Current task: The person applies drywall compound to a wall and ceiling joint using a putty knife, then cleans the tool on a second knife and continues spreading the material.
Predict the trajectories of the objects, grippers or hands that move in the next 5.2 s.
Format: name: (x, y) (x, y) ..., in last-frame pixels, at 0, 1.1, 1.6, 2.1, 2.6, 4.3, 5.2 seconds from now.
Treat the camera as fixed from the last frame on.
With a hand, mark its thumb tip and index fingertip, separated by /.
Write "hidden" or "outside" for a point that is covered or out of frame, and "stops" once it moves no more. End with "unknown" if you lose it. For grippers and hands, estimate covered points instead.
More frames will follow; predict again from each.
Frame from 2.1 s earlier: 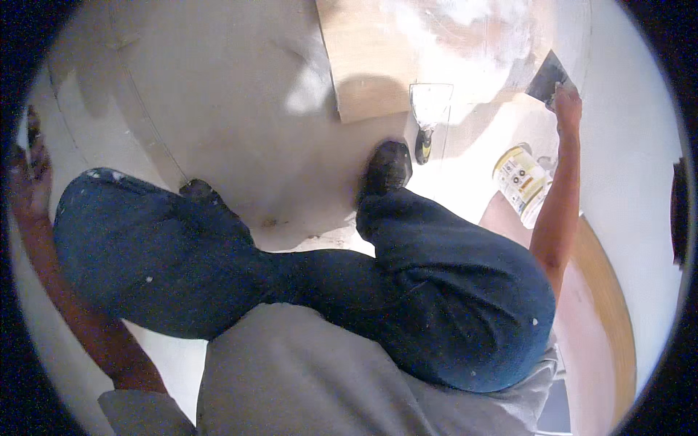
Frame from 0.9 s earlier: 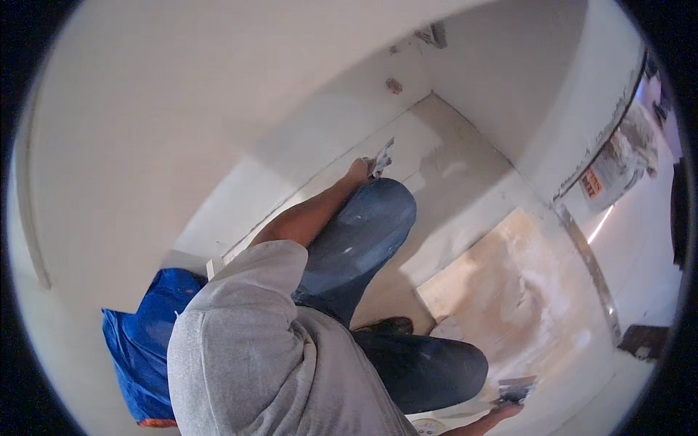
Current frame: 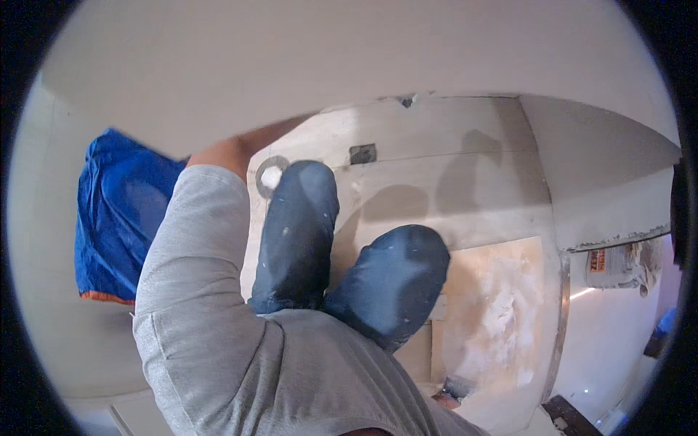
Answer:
wide metal putty knife: hidden (410, 96) (368, 92) (372, 85) (344, 88) (356, 92) (334, 104)
smaller dark metal putty knife: (455, 388) hidden (446, 153) (449, 167) (437, 172) (454, 178) (474, 206)
left hand: (360, 109)/(362, 102) (401, 89)/(404, 89) (356, 85)/(362, 85) (358, 82)/(365, 84) (333, 81)/(337, 81) (348, 95)/(348, 99) (318, 97)/(325, 98)
right hand: (469, 375)/(467, 372) (511, 323)/(515, 319) (455, 147)/(450, 143) (456, 167)/(456, 166) (446, 169)/(443, 168) (465, 185)/(466, 181) (477, 209)/(481, 207)

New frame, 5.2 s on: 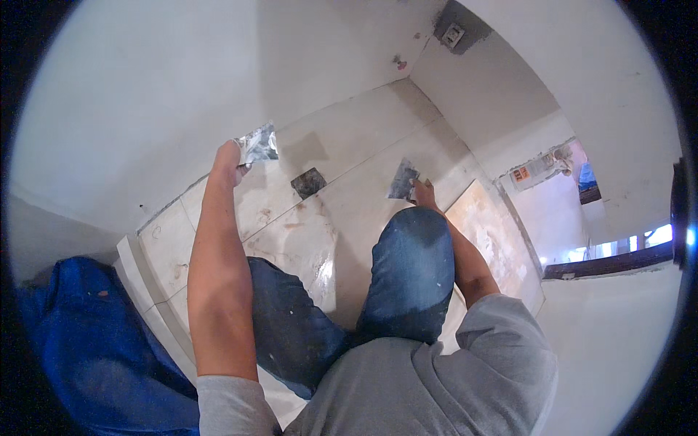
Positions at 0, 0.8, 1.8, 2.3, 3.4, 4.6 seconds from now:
smaller dark metal putty knife: (405, 182) (517, 247) hidden hidden hidden hidden
left hand: (238, 144)/(246, 142) (243, 152)/(243, 147) (299, 198)/(299, 191) (309, 200)/(308, 193) (321, 197)/(320, 192) unknown
right hand: (410, 183)/(410, 180) (515, 248)/(520, 244) (500, 245)/(502, 244) (505, 245)/(505, 243) (497, 231)/(497, 230) (494, 247)/(490, 245)

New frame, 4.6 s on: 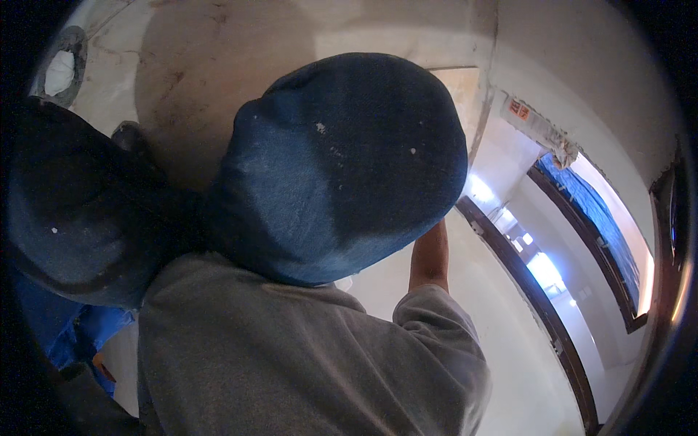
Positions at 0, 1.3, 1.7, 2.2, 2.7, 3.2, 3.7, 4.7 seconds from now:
right hand: (428, 151)/(425, 143) (445, 173)/(447, 174) (446, 158)/(445, 156) (402, 147)/(403, 138) (548, 1)/outside unknown

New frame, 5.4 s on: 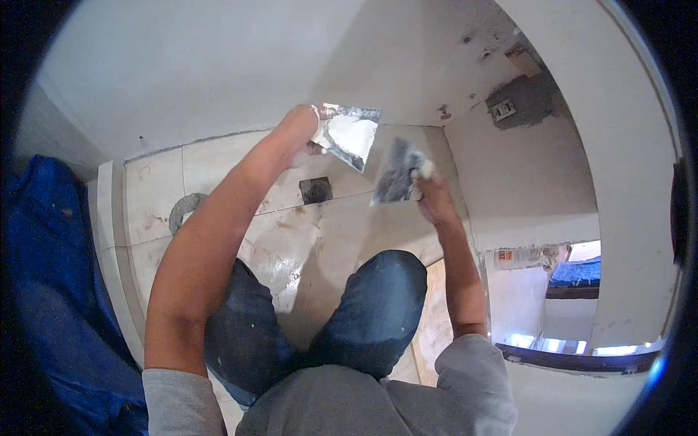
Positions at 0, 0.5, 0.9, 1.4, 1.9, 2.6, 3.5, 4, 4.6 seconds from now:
wide metal putty knife: (347, 133) (333, 144) (331, 145) (318, 140) (239, 122) (182, 139) (211, 213) (217, 210) (227, 202)
smaller dark metal putty knife: (400, 174) (368, 156) (361, 161) (344, 149) (321, 170) (394, 144) (393, 132) (415, 133) (402, 129)
left hand: (330, 112)/(341, 111) (330, 125)/(334, 128) (323, 121)/(330, 125) (308, 121)/(316, 127) (214, 105)/(214, 101) (156, 118)/(153, 116) (188, 188)/(178, 189) (186, 184)/(179, 184) (202, 174)/(195, 175)
right hand: (411, 177)/(412, 164) (407, 170)/(370, 158) (400, 174)/(367, 166) (383, 154)/(346, 150) (331, 176)/(321, 168) (397, 147)/(396, 146) (403, 123)/(397, 123) (422, 130)/(418, 130) (413, 122)/(408, 122)

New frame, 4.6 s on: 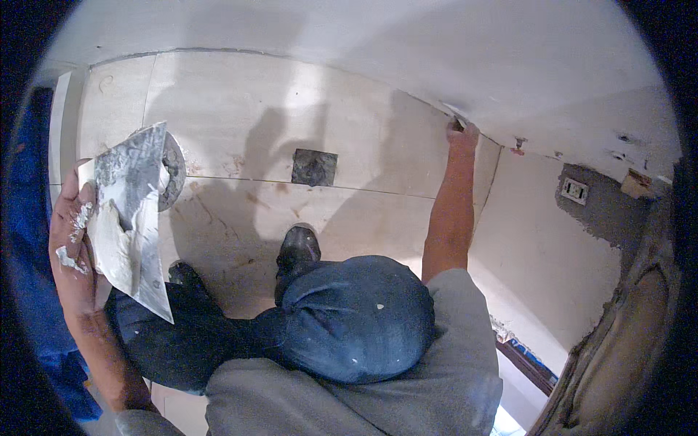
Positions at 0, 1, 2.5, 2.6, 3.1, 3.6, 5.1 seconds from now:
wide metal putty knife: (128, 218) (111, 205) (115, 200) (108, 204) (113, 209) (115, 203) (117, 216)
smaller dark metal putty knife: (457, 118) (465, 121) (476, 132) (464, 135) (479, 124) (459, 132) (475, 90)
left hand: (85, 187)/(93, 162) (73, 191)/(79, 166) (74, 184)/(84, 162) (71, 188)/(77, 164) (74, 194)/(79, 169) (81, 183)/(87, 155) (83, 186)/(99, 163)
right hand: (474, 119)/(468, 114) (480, 120)/(474, 114) (478, 131)/(484, 132) (474, 138)/(474, 137) (492, 124)/(485, 120) (471, 136)/(467, 135) (459, 83)/(470, 90)

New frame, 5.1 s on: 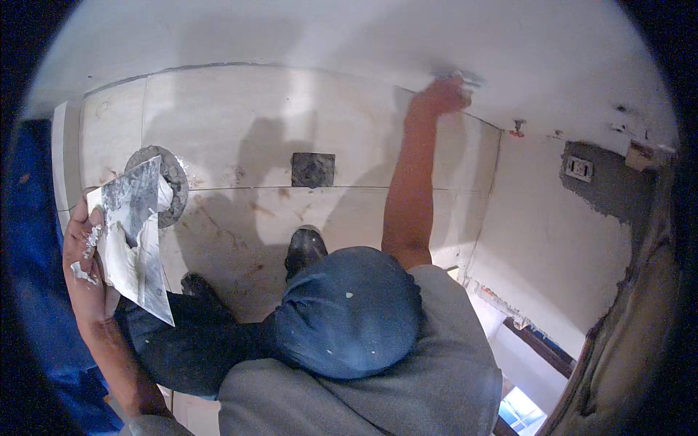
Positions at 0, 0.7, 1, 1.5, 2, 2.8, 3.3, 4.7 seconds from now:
wide metal putty knife: (131, 238) (147, 243) (148, 236) (168, 116) (88, 136) (98, 137) (62, 140) (93, 134)
smaller dark metal putty knife: (464, 81) (432, 101) (462, 76) (292, 118) (168, 70) (91, 236) (330, 96) (490, 81)
left hand: (95, 214)/(107, 189) (105, 218)/(115, 187) (100, 215)/(112, 185) (126, 128)/(144, 112) (58, 129)/(75, 110) (73, 138)/(89, 112) (28, 159)/(38, 130) (52, 137)/(64, 112)
right hand: (448, 74)/(459, 80) (450, 103)/(445, 101) (453, 78)/(457, 82) (289, 130)/(306, 88) (224, 84)/(145, 84) (120, 244)/(89, 249) (331, 120)/(326, 98) (484, 79)/(485, 81)

